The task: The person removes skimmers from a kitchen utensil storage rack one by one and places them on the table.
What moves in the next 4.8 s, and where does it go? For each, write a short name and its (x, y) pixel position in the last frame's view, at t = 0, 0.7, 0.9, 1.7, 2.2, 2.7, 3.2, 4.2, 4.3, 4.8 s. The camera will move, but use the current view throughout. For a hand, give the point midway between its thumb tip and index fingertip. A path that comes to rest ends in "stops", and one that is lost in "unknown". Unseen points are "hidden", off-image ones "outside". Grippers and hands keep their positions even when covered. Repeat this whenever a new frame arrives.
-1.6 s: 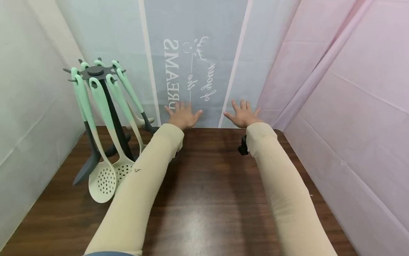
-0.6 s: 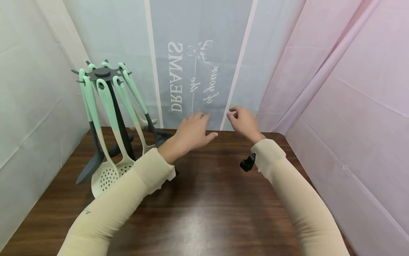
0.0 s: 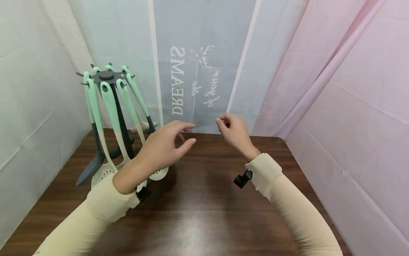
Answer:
white skimmer with mint green handle: (141, 135) (141, 135) (141, 135) (141, 135) (141, 135) (141, 138) (141, 139) (150, 137) (148, 139) (137, 144)
left hand: (197, 134) (129, 118) (95, 100) (77, 68) (81, 71) stops
right hand: (219, 121) (192, 134) (185, 138) (156, 144) (146, 141) (141, 148) (143, 150) (154, 149) (152, 151) (140, 160)

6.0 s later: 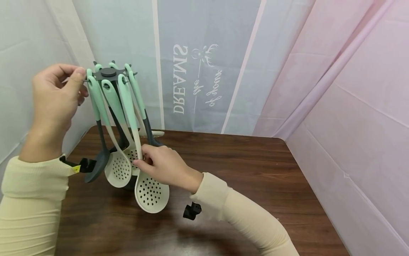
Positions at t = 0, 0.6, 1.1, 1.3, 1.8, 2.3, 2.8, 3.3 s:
white skimmer with mint green handle: (139, 148) (150, 143) (183, 132) (201, 122) (237, 116) (272, 116) (290, 127) (287, 148)
right hand: (138, 164) (152, 159) (183, 145) (198, 138) (232, 130) (268, 127) (288, 139) (289, 157)

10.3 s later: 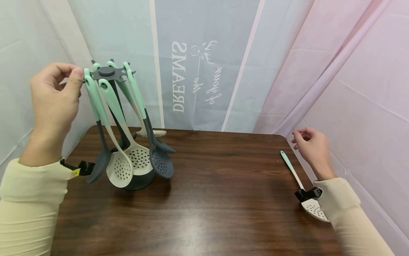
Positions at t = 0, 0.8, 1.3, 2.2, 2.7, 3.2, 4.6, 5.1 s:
right hand: (300, 133) (275, 123) (259, 120) (232, 117) (216, 119) (204, 122) (153, 131) (146, 131)

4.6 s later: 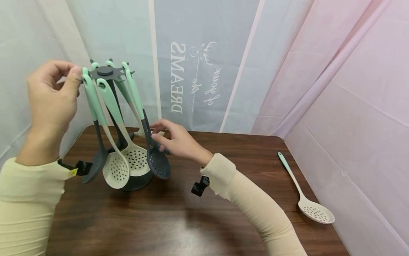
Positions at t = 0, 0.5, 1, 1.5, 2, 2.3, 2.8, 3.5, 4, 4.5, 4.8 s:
dark gray skimmer with mint green handle: (144, 124) (144, 124) (145, 125) (147, 126) (154, 124) (159, 122) (159, 120) (162, 117) (172, 112) (187, 106) (200, 106)
right hand: (151, 131) (144, 131) (144, 137) (147, 141) (156, 138) (161, 134) (161, 132) (162, 126) (173, 122) (186, 116) (199, 114)

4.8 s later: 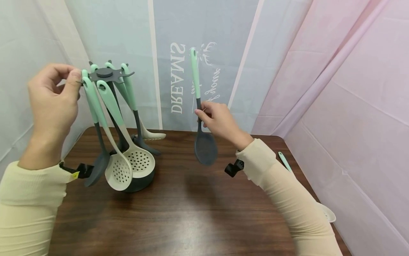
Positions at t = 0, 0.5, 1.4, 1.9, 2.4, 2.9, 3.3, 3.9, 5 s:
dark gray skimmer with mint green handle: (199, 107) (218, 106) (251, 127) (261, 143) (267, 157) (270, 171) (271, 176) (273, 185) (280, 190)
right hand: (199, 115) (219, 112) (254, 128) (264, 143) (270, 156) (272, 169) (274, 174) (276, 182) (282, 187)

